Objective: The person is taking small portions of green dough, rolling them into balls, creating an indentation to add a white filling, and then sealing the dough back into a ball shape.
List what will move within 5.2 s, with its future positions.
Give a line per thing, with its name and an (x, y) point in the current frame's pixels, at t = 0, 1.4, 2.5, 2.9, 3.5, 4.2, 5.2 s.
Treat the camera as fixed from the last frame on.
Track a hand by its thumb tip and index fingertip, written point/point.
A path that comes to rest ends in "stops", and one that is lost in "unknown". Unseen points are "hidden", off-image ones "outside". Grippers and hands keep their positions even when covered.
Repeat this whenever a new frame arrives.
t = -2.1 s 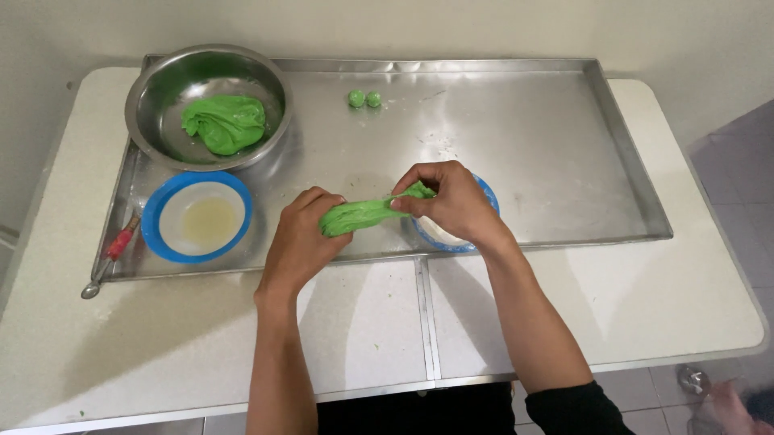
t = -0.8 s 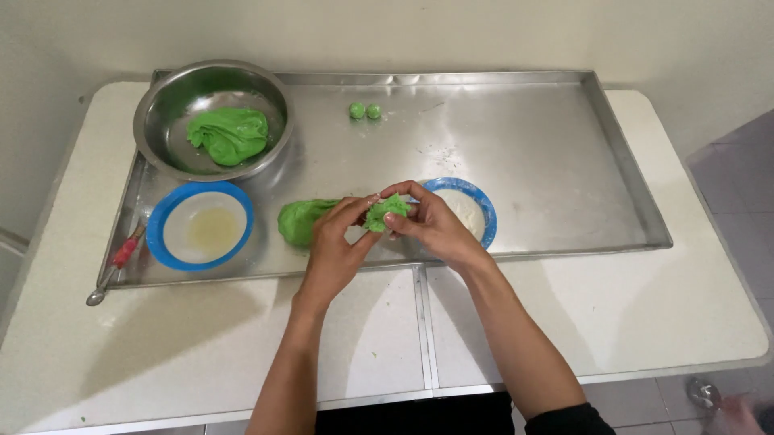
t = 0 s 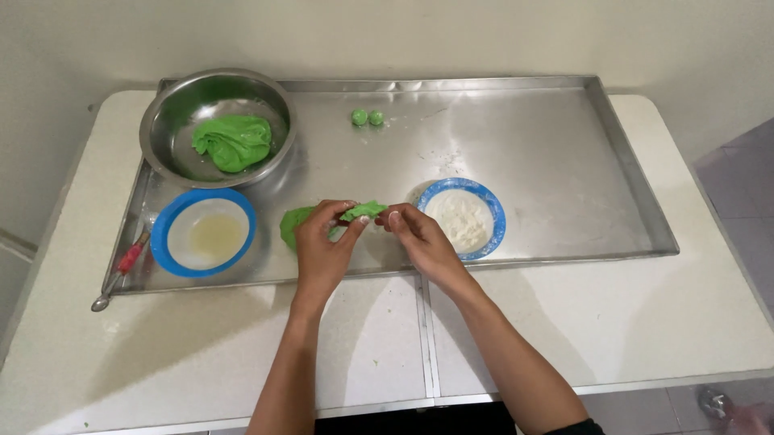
small green dough piece: (364, 211) (381, 217) (384, 220) (387, 221) (383, 219) (379, 225) (386, 228)
left hand: (365, 217)/(357, 206) (377, 222)/(376, 206) (380, 229)/(385, 209) (392, 238)/(384, 196) (382, 227)/(379, 194) (380, 224)/(383, 206) (387, 234)/(395, 206)
right hand: (391, 208)/(377, 216) (385, 226)/(382, 211) (392, 219)/(382, 211) (386, 218)/(379, 213) (393, 218)/(383, 216) (382, 222)/(373, 224) (392, 209)/(377, 225)

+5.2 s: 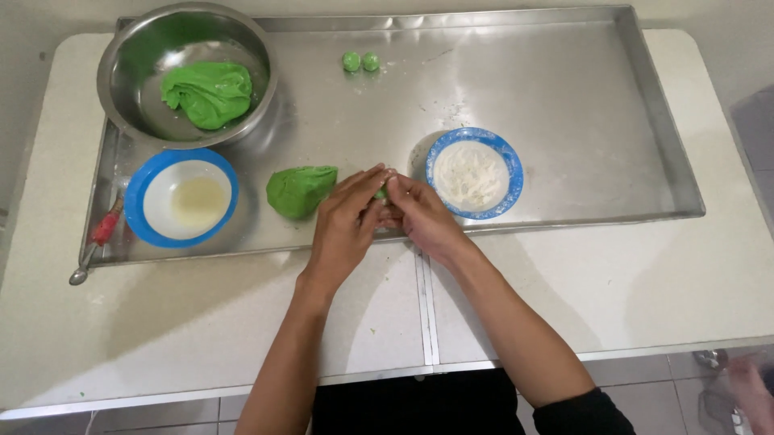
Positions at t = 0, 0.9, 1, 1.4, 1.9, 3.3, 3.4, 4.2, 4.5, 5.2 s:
left hand: (383, 202)/(390, 170) (384, 206)/(387, 167) (388, 205)/(390, 164) (392, 211)/(393, 166) (387, 208)/(386, 163) (394, 210)/(387, 166) (389, 207)/(386, 168) (387, 203)/(386, 171) (390, 209)/(386, 170) (396, 211)/(388, 164)
right hand: (386, 173)/(371, 192) (403, 165)/(368, 198) (382, 181)/(373, 194) (380, 182)/(376, 198) (378, 186)/(369, 197) (398, 171)/(383, 191) (412, 163)/(365, 189) (397, 173)/(367, 187) (409, 168)/(361, 189) (403, 171)/(374, 199)

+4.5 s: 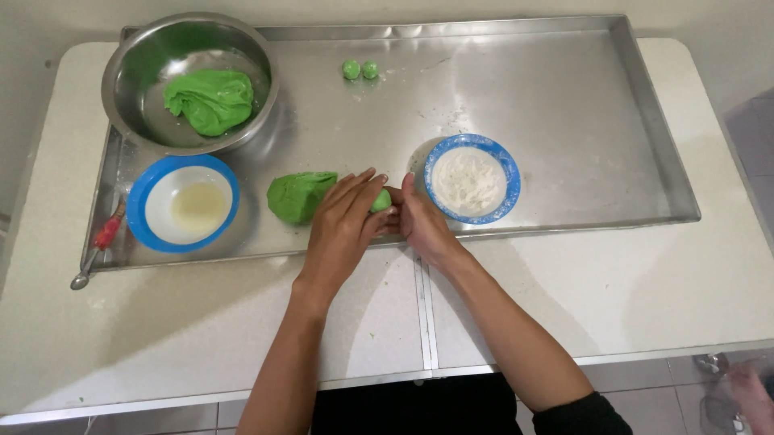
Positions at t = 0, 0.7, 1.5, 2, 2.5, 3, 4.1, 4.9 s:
right hand: (408, 172)/(360, 193) (402, 175)/(374, 202) (403, 170)/(366, 200) (364, 195)/(359, 198) (382, 190)/(377, 215) (373, 193)/(364, 214) (385, 188)/(376, 210) (386, 184)/(369, 204)

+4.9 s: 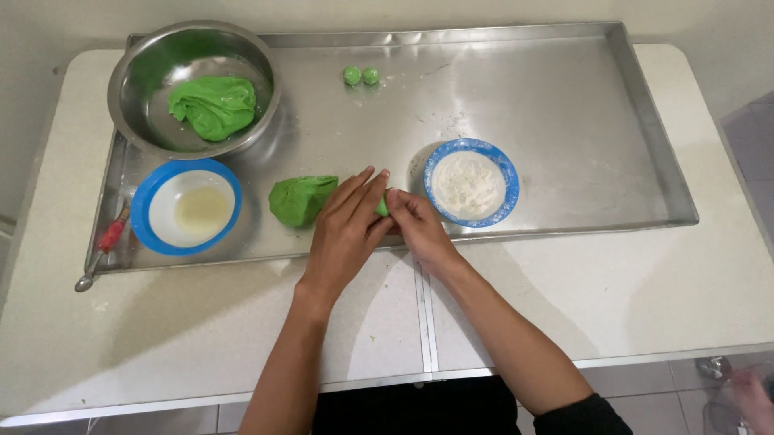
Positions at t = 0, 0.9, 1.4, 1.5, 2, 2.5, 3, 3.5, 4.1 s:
left hand: (393, 217)/(389, 174) (387, 213)/(386, 175) (384, 213)/(387, 182) (385, 212)/(383, 183) (386, 210)/(382, 188) (386, 210)/(381, 181) (393, 213)/(388, 178) (397, 217)/(385, 176) (402, 219)/(385, 168)
right hand: (387, 188)/(370, 208) (395, 185)/(366, 210) (401, 181)/(366, 196) (376, 197)/(366, 178) (378, 199)/(368, 194) (377, 199)/(365, 197) (385, 192)/(370, 187) (392, 191)/(372, 202) (395, 187)/(373, 205)

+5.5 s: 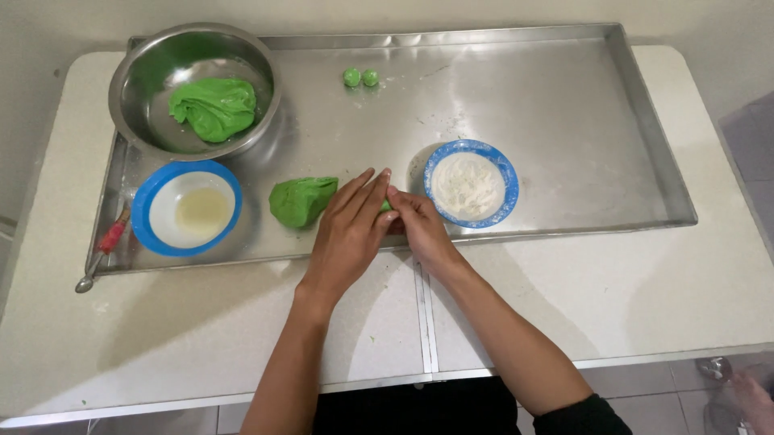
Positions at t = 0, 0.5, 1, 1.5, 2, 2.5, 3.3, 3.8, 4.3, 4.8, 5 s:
right hand: (389, 189)/(376, 210) (390, 187)/(370, 199) (397, 176)/(370, 213) (406, 169)/(372, 200) (398, 182)/(376, 201) (393, 187)/(378, 209) (409, 183)/(391, 210) (385, 186)/(370, 209) (385, 186)/(368, 198) (393, 178)/(372, 195) (387, 185)/(374, 201)

